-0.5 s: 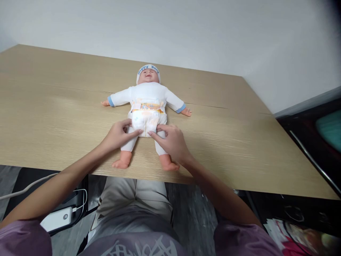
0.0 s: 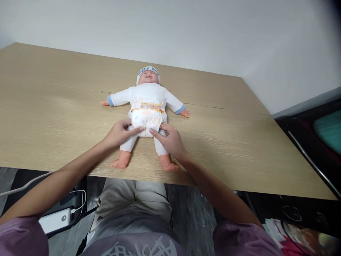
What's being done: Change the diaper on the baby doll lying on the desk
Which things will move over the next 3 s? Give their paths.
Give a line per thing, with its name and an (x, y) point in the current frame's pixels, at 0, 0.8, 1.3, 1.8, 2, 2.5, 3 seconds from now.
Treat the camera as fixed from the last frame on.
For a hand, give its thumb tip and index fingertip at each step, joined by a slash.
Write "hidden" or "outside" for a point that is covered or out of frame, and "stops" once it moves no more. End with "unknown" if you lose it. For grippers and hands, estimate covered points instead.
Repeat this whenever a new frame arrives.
baby doll in white outfit: (148, 105) (148, 105) (156, 118) outside (146, 238) (152, 248) (152, 243)
white diaper with orange print: (147, 119) (149, 118) (160, 137) outside (160, 230) (163, 235) (163, 231)
left hand: (146, 128)/(141, 131) (128, 105)/(120, 95) (133, 117)/(123, 110) outside/(112, 249) outside/(106, 232) (150, 253)/(156, 228) (158, 239)/(157, 235)
right hand: (150, 129)/(151, 131) (170, 107)/(175, 99) (170, 107)/(170, 103) (165, 206)/(150, 192) (155, 195)/(146, 185) (164, 209)/(162, 212) (165, 198)/(161, 192)

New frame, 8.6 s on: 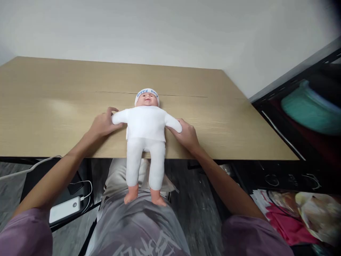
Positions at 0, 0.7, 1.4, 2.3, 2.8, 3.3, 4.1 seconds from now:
baby doll in white outfit: (146, 132) (145, 101) (145, 98) (144, 96) stops
white diaper with orange print: (160, 181) (160, 181) (160, 181) (152, 178) (151, 202) (146, 178) (145, 160)
left hand: (124, 124)/(117, 112) (128, 97)/(120, 91) (124, 98)/(117, 89) (156, 170)/(149, 171) (149, 225)/(141, 192) (145, 189)/(136, 178) (126, 142)/(137, 134)
right hand: (168, 126)/(172, 124) (160, 95)/(164, 94) (164, 99)/(167, 92) (157, 170)/(157, 168) (162, 227)/(161, 209) (158, 183)/(163, 166) (138, 163)/(139, 145)

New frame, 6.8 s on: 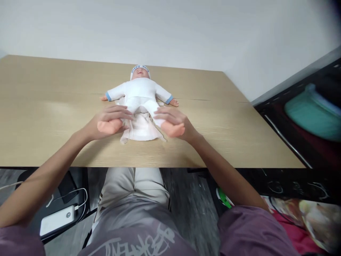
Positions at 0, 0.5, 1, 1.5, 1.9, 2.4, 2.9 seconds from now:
white diaper with orange print: (142, 126) (142, 126) (141, 124) (142, 104) (141, 104) (143, 107) (141, 109)
left hand: (129, 129)/(134, 120) (119, 135)/(131, 133) (129, 135)/(132, 131) (134, 92)/(132, 94) (134, 86)/(131, 96) (144, 87)/(144, 86) (157, 103)/(153, 97)
right hand: (160, 123)/(153, 118) (166, 129)/(155, 131) (154, 136)/(149, 128) (151, 94)/(150, 97) unknown

